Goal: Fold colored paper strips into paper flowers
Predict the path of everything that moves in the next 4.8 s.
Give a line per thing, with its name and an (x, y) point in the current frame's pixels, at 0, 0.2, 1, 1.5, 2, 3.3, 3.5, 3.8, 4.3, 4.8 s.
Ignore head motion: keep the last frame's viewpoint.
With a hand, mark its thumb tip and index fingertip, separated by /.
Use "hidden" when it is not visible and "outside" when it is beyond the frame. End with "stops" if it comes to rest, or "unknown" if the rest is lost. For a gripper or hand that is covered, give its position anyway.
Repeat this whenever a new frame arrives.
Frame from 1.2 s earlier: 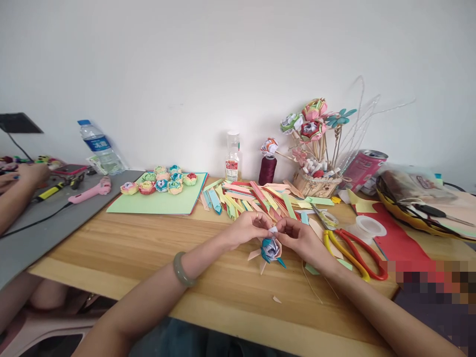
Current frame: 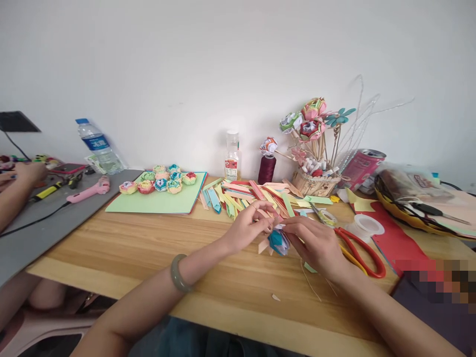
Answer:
blue, white and peach paper flower: (277, 239) (280, 239) (272, 218) (274, 220) (279, 220) (278, 231) (276, 235) (271, 226) (283, 262) (291, 271)
left hand: (274, 223)/(277, 213) (276, 227)/(280, 223) (268, 223)/(272, 225) (272, 222)/(268, 224) (271, 220)/(268, 222) (274, 221)/(266, 223) (275, 223)/(268, 225) (271, 216)/(263, 219) (288, 241)/(278, 240) (294, 253)/(288, 252)
right hand: (287, 232)/(281, 235) (288, 234)/(277, 234) (280, 223)/(280, 228) (284, 217)/(284, 227) (290, 218)/(291, 212) (280, 229)/(276, 229) (278, 226)/(274, 230) (281, 221)/(275, 217) (230, 186)/(224, 190) (274, 209)/(270, 212)

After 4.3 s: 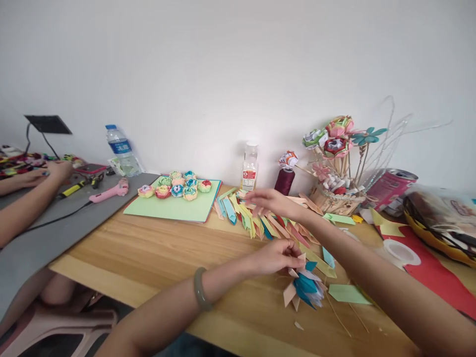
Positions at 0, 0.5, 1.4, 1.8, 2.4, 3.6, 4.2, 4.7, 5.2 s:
blue, white and peach paper flower: (306, 285) (316, 296) hidden hidden hidden (304, 300) (282, 221) (281, 226) (287, 239)
pile of colored folded paper strips: (268, 218) (268, 218) (257, 207) (262, 210) (261, 188) (281, 214) stops
left hand: (313, 262)/(300, 259) (319, 276)/(311, 274) (244, 229)/(250, 230) (225, 199)/(228, 193) (222, 184)/(226, 181) (288, 295)/(296, 267) (276, 227)/(283, 213) (272, 231)/(276, 213) (274, 232)/(275, 227)
right hand: (250, 198)/(242, 202) (296, 226)/(291, 228) (262, 216)/(253, 212) (257, 202)/(256, 197) (268, 174)/(276, 185) unknown

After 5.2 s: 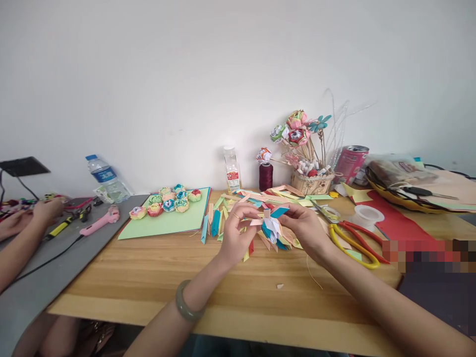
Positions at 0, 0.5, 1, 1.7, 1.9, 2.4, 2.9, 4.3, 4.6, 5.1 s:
blue, white and peach paper flower: (271, 225) (272, 227) (270, 223) (263, 212) (264, 215) (263, 223) (261, 226) (264, 235) (264, 237) (266, 245)
left hand: (258, 221)/(259, 216) (266, 231)/(262, 218) (266, 231)/(263, 222) (252, 225)/(257, 223) (252, 226)/(255, 223) (258, 224)/(261, 216) (259, 218)/(257, 214) (261, 225)/(263, 223) (264, 227)/(262, 227) (267, 229)/(262, 230)
right hand: (272, 214)/(271, 211) (282, 214)/(277, 213) (279, 220)/(280, 209) (279, 217)/(272, 207) (281, 218)/(274, 210) (268, 223)/(263, 218) (267, 221)/(266, 221) (265, 225)/(267, 229) (263, 225)/(267, 231) (262, 227)/(264, 233)

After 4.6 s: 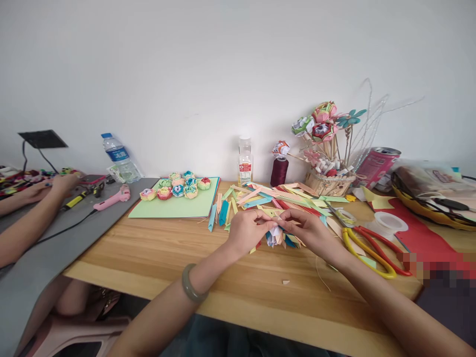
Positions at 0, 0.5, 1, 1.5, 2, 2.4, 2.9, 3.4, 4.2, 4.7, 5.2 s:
blue, white and peach paper flower: (275, 233) (278, 241) (275, 239) (273, 240) (273, 239) (279, 236) (274, 212) (274, 212) (274, 211) (273, 208) (279, 225)
left hand: (276, 224)/(273, 223) (280, 225)/(274, 226) (279, 231)/(273, 227) (278, 231)/(271, 227) (273, 229)/(269, 227) (271, 215)/(274, 213) (266, 217)/(273, 217) (268, 216)/(270, 219) (268, 214)/(267, 214) (267, 209)/(265, 206) (275, 217)/(272, 217)
right hand: (278, 221)/(280, 228) (276, 223)/(276, 229) (273, 227)/(274, 229) (271, 228)/(276, 232) (275, 229)/(273, 233) (282, 223)/(277, 224) (287, 212)/(287, 217) (280, 215)/(281, 222) (282, 212)/(284, 221) (302, 202)/(299, 211) (289, 222)/(285, 218)

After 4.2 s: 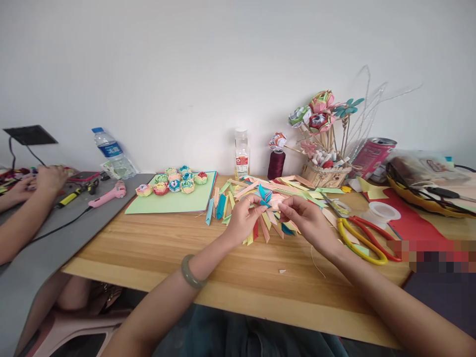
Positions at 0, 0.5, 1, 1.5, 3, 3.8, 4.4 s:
blue, white and peach paper flower: (271, 202) (270, 200) (276, 216) (278, 221) (275, 228) (272, 233) (271, 234)
left hand: (265, 206)/(264, 206) (264, 200)/(262, 198) (272, 208)/(269, 208) (269, 211)/(269, 220) (274, 217)/(270, 212) (274, 222)/(268, 217) (274, 225)/(269, 218)
right hand: (279, 203)/(281, 212) (299, 193)/(296, 203) (286, 213)/(282, 209) (292, 222)/(286, 220) (276, 215)/(278, 217) (273, 221)/(274, 221) (270, 223)/(274, 222)

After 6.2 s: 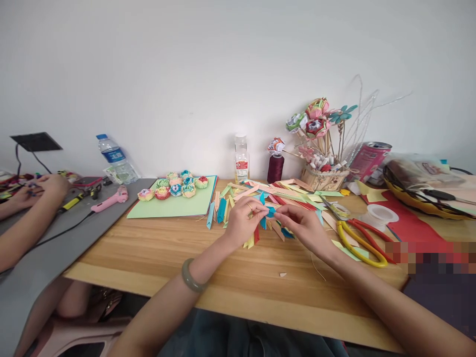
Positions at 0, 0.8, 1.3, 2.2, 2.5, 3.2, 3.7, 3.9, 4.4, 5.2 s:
blue, white and peach paper flower: (271, 213) (270, 214) (271, 212) (267, 229) (268, 226) (274, 225) (277, 223) (278, 224) stops
left hand: (267, 210)/(268, 213) (266, 207)/(260, 209) (263, 206)/(259, 207) (273, 213)/(266, 214) (270, 210)/(265, 213) (270, 216)/(275, 213) (270, 215)/(278, 213) (271, 215)/(279, 215) (271, 216)/(275, 217) (271, 223)/(272, 222)
right hand: (276, 214)/(275, 220) (276, 213)/(280, 222) (288, 202)/(285, 209) (275, 214)/(277, 217) (272, 217)/(272, 218) (277, 219)/(275, 215) (281, 218)/(280, 218) (281, 219)/(280, 221) (279, 220)/(280, 219) (277, 224)/(277, 223)

